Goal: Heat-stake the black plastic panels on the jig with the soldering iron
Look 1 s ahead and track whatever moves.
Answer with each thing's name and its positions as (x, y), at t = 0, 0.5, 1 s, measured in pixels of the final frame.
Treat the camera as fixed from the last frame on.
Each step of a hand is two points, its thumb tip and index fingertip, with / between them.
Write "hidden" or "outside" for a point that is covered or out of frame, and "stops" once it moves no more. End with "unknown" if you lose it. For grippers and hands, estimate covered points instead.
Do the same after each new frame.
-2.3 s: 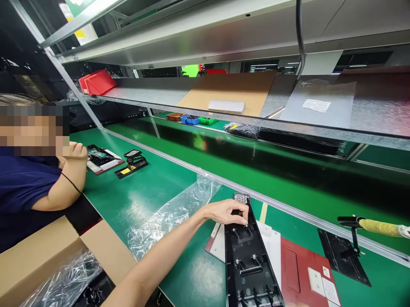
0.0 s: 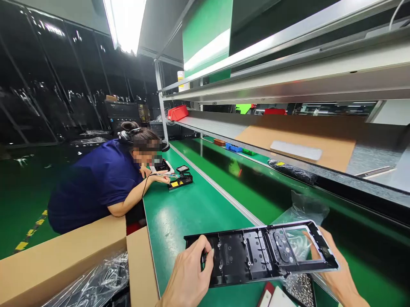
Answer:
black plastic panel: (259, 253) (281, 260) (280, 266)
clear plastic bag: (300, 230) (324, 235) (347, 240)
left hand: (209, 249)/(207, 260) (229, 251)/(227, 260) (237, 259)/(235, 267)

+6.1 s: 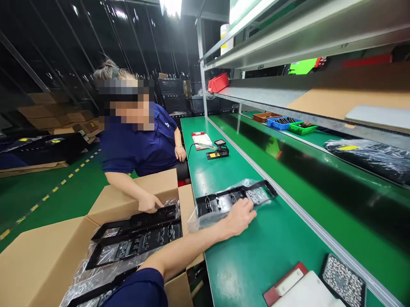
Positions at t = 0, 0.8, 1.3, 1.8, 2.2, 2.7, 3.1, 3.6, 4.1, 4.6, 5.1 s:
black plastic panel: (236, 199) (264, 216) (258, 211) outside outside outside outside outside outside stops
clear plastic bag: (221, 213) (248, 231) stops
left hand: (253, 214)/(251, 215) (237, 214)/(229, 208) (232, 212)/(232, 209) (288, 277)/(291, 269) outside outside outside (333, 287)/(334, 279) (347, 284)/(335, 276) (333, 265)/(335, 269) (325, 278)/(323, 278)

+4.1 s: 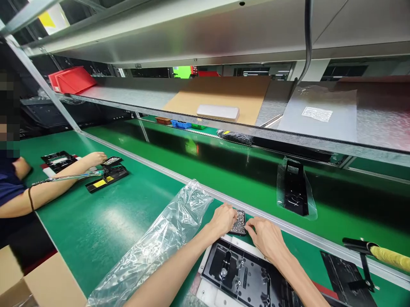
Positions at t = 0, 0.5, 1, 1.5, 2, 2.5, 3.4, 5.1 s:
black plastic panel: (263, 281) (263, 281) (263, 281) (263, 281) (263, 281) (263, 281) (282, 302) (269, 290)
yellow-handled soldering iron: (391, 258) (391, 258) (391, 258) (391, 258) (391, 258) (391, 258) (391, 258) (369, 302)
left hand: (239, 220)/(234, 221) (228, 216)/(229, 218) (222, 231)/(222, 231) (222, 229)/(224, 230) (235, 244)/(237, 248) (267, 274)/(269, 282) (265, 273)/(270, 276) (246, 276)/(271, 276)
right hand: (249, 225)/(249, 229) (237, 222)/(242, 223) (235, 222)/(241, 222) (234, 220)/(238, 220) (236, 213)/(242, 217) (285, 275)/(285, 278) (278, 304)/(267, 293) outside/(395, 285)

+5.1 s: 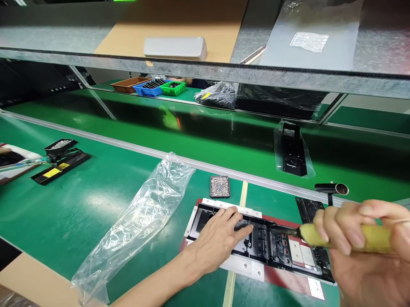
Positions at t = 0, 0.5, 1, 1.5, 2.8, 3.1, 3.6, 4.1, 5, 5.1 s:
yellow-handled soldering iron: (340, 237) (281, 241) (270, 238) (264, 244) (267, 252) (264, 253) (251, 255) (251, 251) (248, 246) (249, 246)
left hand: (229, 230)/(252, 226) (231, 235)/(252, 224) (222, 226)/(246, 218) (199, 195)/(204, 190) (196, 198)/(203, 190) (198, 200)/(204, 192) (205, 213)/(211, 206) (209, 213)/(213, 212) (213, 217)/(215, 220) (213, 217)/(215, 220)
right hand: (385, 218)/(367, 219) (298, 218)/(300, 251) (287, 215)/(287, 248) (276, 219)/(279, 250) (271, 219)/(278, 252) (272, 217)/(280, 247) (273, 222)/(277, 254) (272, 220)/(280, 253) (269, 214)/(279, 249) (267, 214)/(280, 249)

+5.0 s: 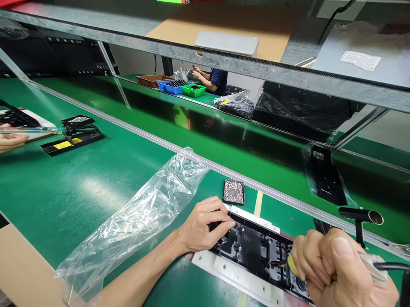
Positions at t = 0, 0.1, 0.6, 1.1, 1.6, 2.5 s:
yellow-handled soldering iron: (314, 264) (314, 265) (315, 264) (313, 263) (314, 266) (324, 270)
right hand: (327, 228)/(337, 276) (322, 229)/(338, 276) (332, 231)/(336, 277) (332, 231)/(337, 278) (329, 232)/(334, 277) (331, 237)/(333, 279)

